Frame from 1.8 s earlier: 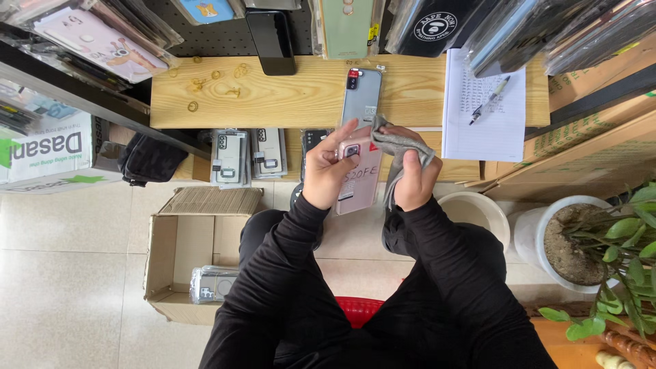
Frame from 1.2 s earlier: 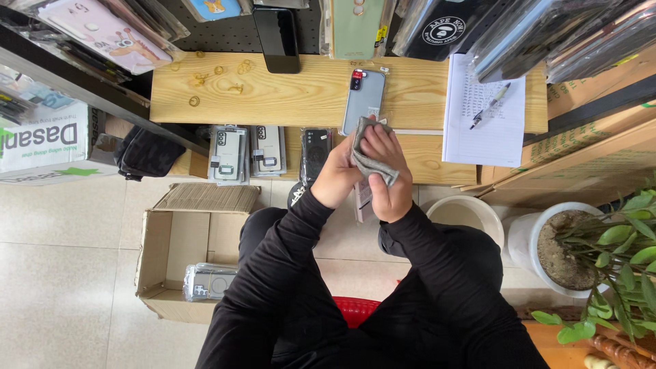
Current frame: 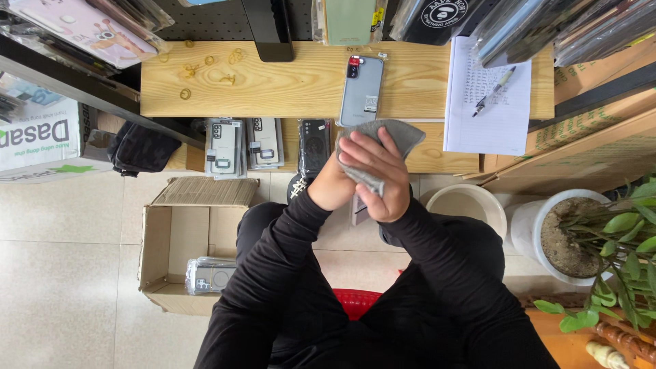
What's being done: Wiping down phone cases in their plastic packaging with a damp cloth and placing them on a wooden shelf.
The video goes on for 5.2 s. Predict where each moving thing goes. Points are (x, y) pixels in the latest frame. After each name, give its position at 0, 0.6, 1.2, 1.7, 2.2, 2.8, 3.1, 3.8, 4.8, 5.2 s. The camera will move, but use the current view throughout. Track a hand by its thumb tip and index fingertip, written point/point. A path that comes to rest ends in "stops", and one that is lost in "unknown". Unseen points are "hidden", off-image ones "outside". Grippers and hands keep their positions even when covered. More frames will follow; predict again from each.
pink phone case in clear plastic packaging: (359, 203) (359, 178) (361, 191) (362, 190) (352, 176) (354, 153) (355, 153) (356, 152) (326, 142) (309, 119)
grey cloth: (381, 151) (402, 143) (375, 146) (374, 145) (397, 142) (379, 142) (370, 142) (403, 141) (366, 159) (361, 161)
left hand: (368, 175)/(377, 147) (361, 164)/(363, 116) (370, 177)/(377, 134) (367, 172)/(376, 141) (353, 155)/(350, 108) (362, 155)/(367, 140) (362, 152)/(361, 160) (349, 138)/(346, 112) (301, 112)/(307, 105) (271, 103)/(270, 83)
right hand: (358, 189)/(339, 160) (414, 134)/(396, 118) (376, 174)/(359, 146) (378, 168)/(358, 146) (414, 138)/(397, 122) (386, 154)/(372, 139) (372, 162)/(359, 146) (428, 138)/(416, 138) (354, 167)/(354, 185) (380, 156)/(369, 163)

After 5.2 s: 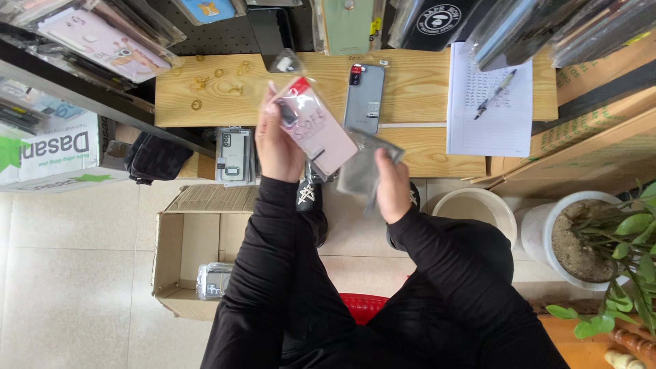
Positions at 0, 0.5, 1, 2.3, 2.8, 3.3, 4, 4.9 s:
pink phone case in clear plastic packaging: (313, 126) (359, 170) (362, 134) (340, 116) (352, 125) (324, 112) (373, 119) (366, 181)
grey cloth: (365, 166) (368, 129) (359, 142) (389, 157) (396, 147) (360, 179) (376, 145) (383, 143)
left hand: (276, 111)/(275, 93) (350, 136)/(366, 122) (329, 130)/(363, 119) (358, 134)/(360, 124) (367, 142)/(366, 127) (334, 123)/(333, 114) (350, 134)/(376, 130) (368, 164)/(377, 156)
right hand: (384, 160)/(373, 168) (373, 169)/(356, 128) (342, 180)/(334, 148) (398, 144)/(383, 137) (407, 139)/(393, 134) (376, 160)/(372, 160) (354, 180)/(352, 142) (387, 170)/(370, 147)

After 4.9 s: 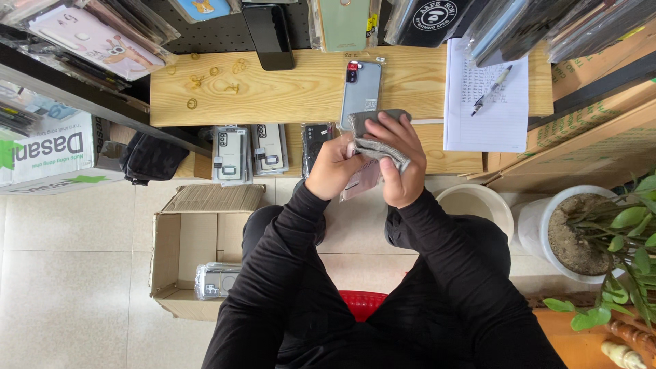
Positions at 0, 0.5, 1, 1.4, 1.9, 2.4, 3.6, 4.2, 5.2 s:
pink phone case in clear plastic packaging: (362, 176) (356, 188) (360, 167) (359, 181) (361, 186) (361, 171) (358, 177) (333, 143) (360, 179)
grey cloth: (378, 138) (369, 142) (397, 140) (380, 139) (373, 135) (400, 135) (397, 142) (373, 166) (378, 131)
left hand: (364, 160)/(372, 152) (370, 157)/(378, 149) (366, 159)/(369, 130) (368, 164)/(377, 120) (364, 168)/(383, 137) (363, 161)/(364, 116) (360, 160)/(357, 113) (312, 117)/(291, 106) (357, 143)/(384, 132)
right hand: (383, 165)/(365, 142) (365, 175)/(348, 149) (410, 142)/(392, 121) (379, 174)/(372, 138) (371, 153)/(369, 122) (412, 119)/(396, 116) (411, 128)/(389, 111) (367, 166)/(368, 149) (362, 166)/(362, 126)

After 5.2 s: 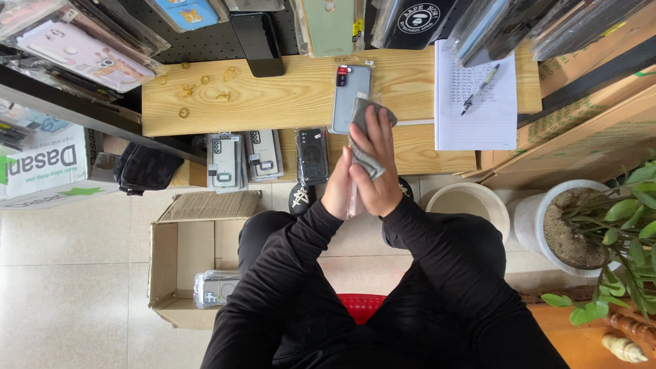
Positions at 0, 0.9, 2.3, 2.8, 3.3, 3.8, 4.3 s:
pink phone case in clear plastic packaging: (355, 182) (303, 116) (341, 117) (376, 176) (350, 130) (340, 115) (379, 163)
grey cloth: (369, 134) (342, 165) (340, 152) (386, 124) (400, 119) (340, 160) (395, 118)
left hand: (350, 146)/(376, 135) (286, 118)/(280, 92) (304, 125)/(330, 99) (388, 167)/(380, 131) (341, 136)/(333, 101) (302, 137)/(326, 99) (387, 176)/(379, 134)
right hand: (355, 170)/(354, 129) (339, 188)/(338, 154) (326, 182)/(319, 147) (381, 137)/(386, 99) (405, 122)/(404, 99) (329, 191)/(326, 149) (390, 133)/(394, 97)

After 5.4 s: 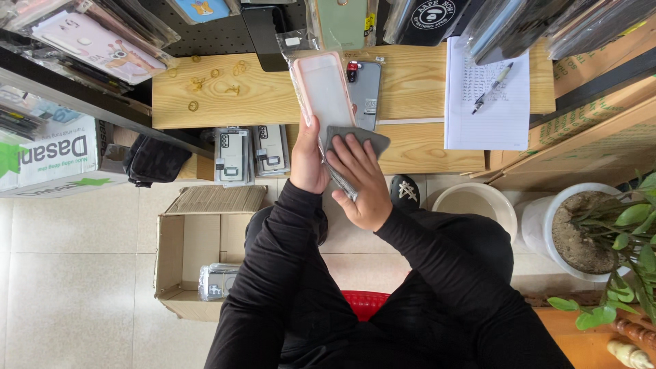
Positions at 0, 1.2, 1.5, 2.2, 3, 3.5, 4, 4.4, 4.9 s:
pink phone case in clear plastic packaging: (325, 103) (335, 106) (376, 131) (341, 108) (352, 129) (298, 104) (354, 131) (324, 118) (311, 105)
grey cloth: (354, 154) (371, 154) (414, 124) (411, 131) (409, 118) (364, 161) (414, 120) (382, 147) (369, 159)
left hand: (318, 120)/(313, 94) (318, 120)/(319, 97) (352, 141)/(360, 121) (353, 133)/(335, 115) (381, 155)/(372, 135) (325, 124)/(323, 118) (378, 156)/(372, 135) (348, 135)/(342, 122) (332, 122)/(329, 110)
right hand: (331, 198)/(325, 156) (370, 172)/(362, 137) (413, 148)/(411, 104) (433, 130)/(427, 117) (402, 137)/(409, 102) (378, 147)/(363, 136) (424, 137)/(418, 98) (377, 160)/(375, 128) (394, 145)/(395, 158)

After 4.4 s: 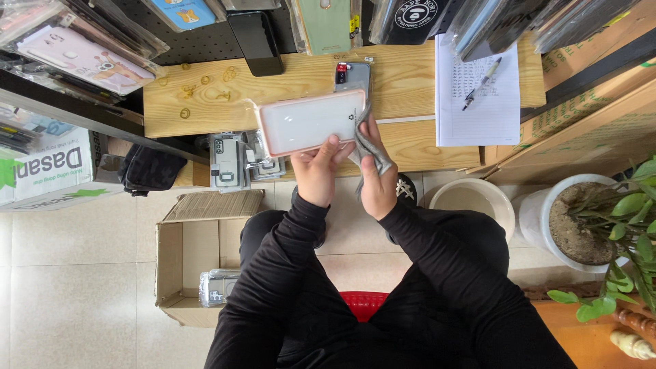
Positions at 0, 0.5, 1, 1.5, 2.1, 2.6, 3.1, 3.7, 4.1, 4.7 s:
pink phone case in clear plastic packaging: (312, 122) (298, 110) (321, 109) (378, 181) (353, 184) (353, 184) (356, 180) (354, 185) (352, 190) (351, 182)
grey cloth: (370, 149) (360, 160) (343, 155) (391, 124) (358, 144) (358, 144) (386, 143) (358, 144) (363, 147) (389, 142)
left hand: (336, 138)/(330, 125) (320, 126)/(317, 114) (298, 121)/(340, 109) (378, 161)/(394, 150) (366, 161)/(370, 153) (360, 160)/(368, 153) (358, 162)/(362, 131) (360, 151)/(368, 136) (356, 165)/(364, 119) (352, 166)/(351, 118)
right hand: (366, 161)/(363, 129) (384, 145)/(388, 158) (321, 202)/(311, 163) (378, 152)/(380, 110) (357, 175)/(341, 144) (359, 172)/(340, 147) (391, 153)/(372, 133) (360, 167)/(348, 145) (368, 155)/(355, 148) (400, 136)/(390, 147)

